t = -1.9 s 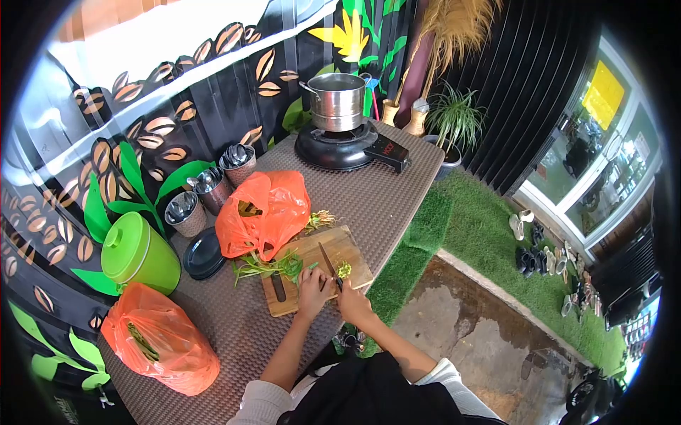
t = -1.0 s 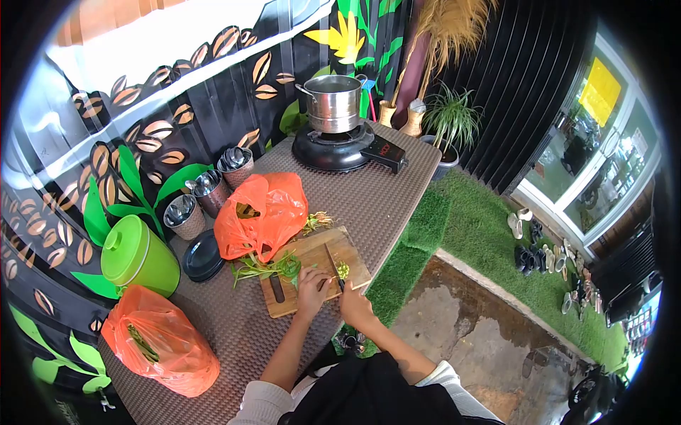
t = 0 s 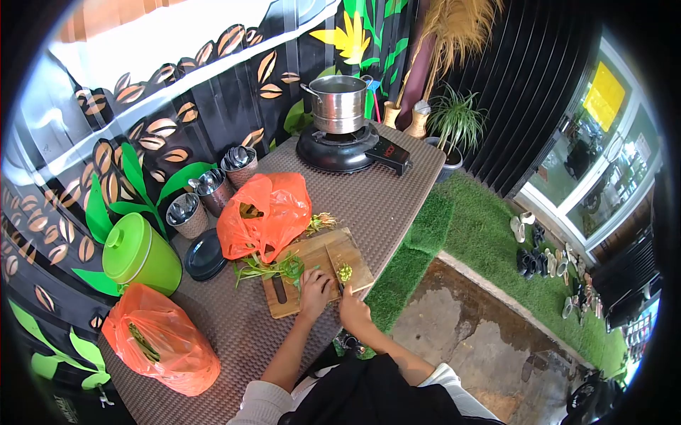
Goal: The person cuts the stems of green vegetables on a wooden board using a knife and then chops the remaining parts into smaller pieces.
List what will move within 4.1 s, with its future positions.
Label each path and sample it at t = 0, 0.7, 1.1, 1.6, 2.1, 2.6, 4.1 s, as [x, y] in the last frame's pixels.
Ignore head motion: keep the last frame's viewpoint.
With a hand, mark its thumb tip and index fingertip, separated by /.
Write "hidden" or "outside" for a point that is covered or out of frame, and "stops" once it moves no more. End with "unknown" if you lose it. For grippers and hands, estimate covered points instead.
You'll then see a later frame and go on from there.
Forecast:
bunch of leafy greens: [271, 268] [271, 268] [271, 268] [271, 268] [271, 268] [271, 268] [285, 270]
left hand: [332, 279]/[330, 275] [332, 280]/[331, 276] [330, 279]/[328, 272] [329, 279]/[322, 276] [328, 279]/[320, 280] [322, 271]/[319, 265] [276, 238]/[277, 231]

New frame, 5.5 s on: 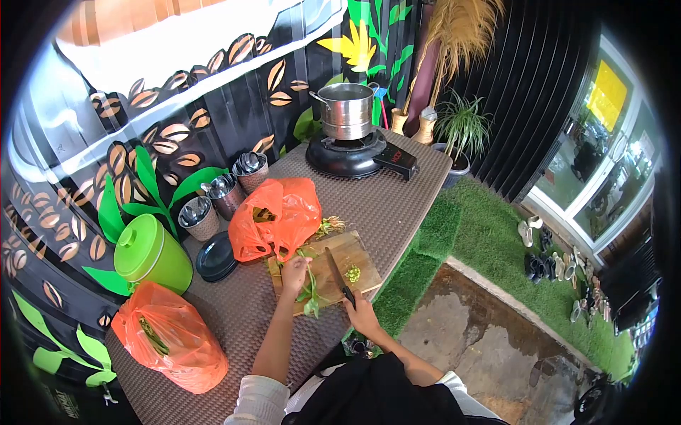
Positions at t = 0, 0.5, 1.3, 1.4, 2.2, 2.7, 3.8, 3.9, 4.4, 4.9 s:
black-handled kitchen knife: [339, 278] [353, 263] [321, 292] [323, 288] [349, 278] [372, 280] [368, 281] [363, 281] [323, 280] [297, 269]
leafy green sprig: [310, 289] [330, 282] [334, 284] [336, 283] [337, 282] [337, 284] [338, 287] [338, 287] [332, 292] [310, 284]
left hand: [309, 256]/[313, 258] [329, 258]/[334, 255] [332, 261]/[336, 260] [330, 262]/[336, 260] [330, 259]/[335, 258] [333, 254]/[340, 253] [335, 263]/[341, 261] [335, 263]/[340, 261] [331, 266]/[335, 264] [301, 262]/[307, 260]
right hand: [346, 297]/[353, 296] [356, 281]/[354, 277] [343, 301]/[347, 284] [345, 297]/[351, 279] [368, 286]/[365, 271] [392, 288]/[392, 272] [389, 287]/[390, 272] [383, 288]/[384, 272] [346, 292]/[342, 272] [317, 281]/[313, 262]

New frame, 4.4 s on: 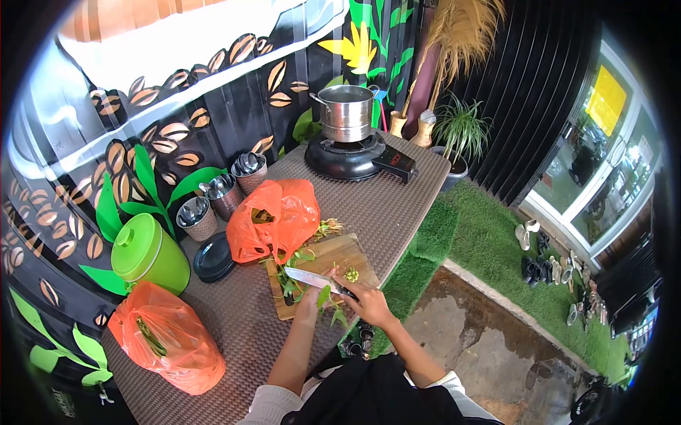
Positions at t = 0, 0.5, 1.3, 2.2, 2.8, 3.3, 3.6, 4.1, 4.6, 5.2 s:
black-handled kitchen knife: [321, 283] [295, 271] [314, 272] [340, 269] [337, 268] [337, 271] [338, 270] [339, 271] [339, 272] [336, 267]
leafy green sprig: [330, 294] [308, 286] [290, 273] [326, 275] [324, 273] stops
left hand: [329, 268]/[333, 266] [299, 264]/[305, 262] [284, 261]/[287, 263] [337, 271]/[337, 275] [336, 270]/[335, 273] [337, 271]/[335, 274] [336, 271]/[335, 275] [336, 271]/[334, 275] [337, 271]/[335, 275] [337, 266]/[334, 269]
right hand: [344, 294]/[341, 274] [316, 283]/[312, 264] [323, 275]/[324, 282] [345, 264]/[354, 268] [348, 260]/[358, 270] [349, 256]/[359, 267] [346, 255]/[354, 266] [351, 255]/[356, 263] [349, 261]/[355, 264] [349, 267]/[349, 275]

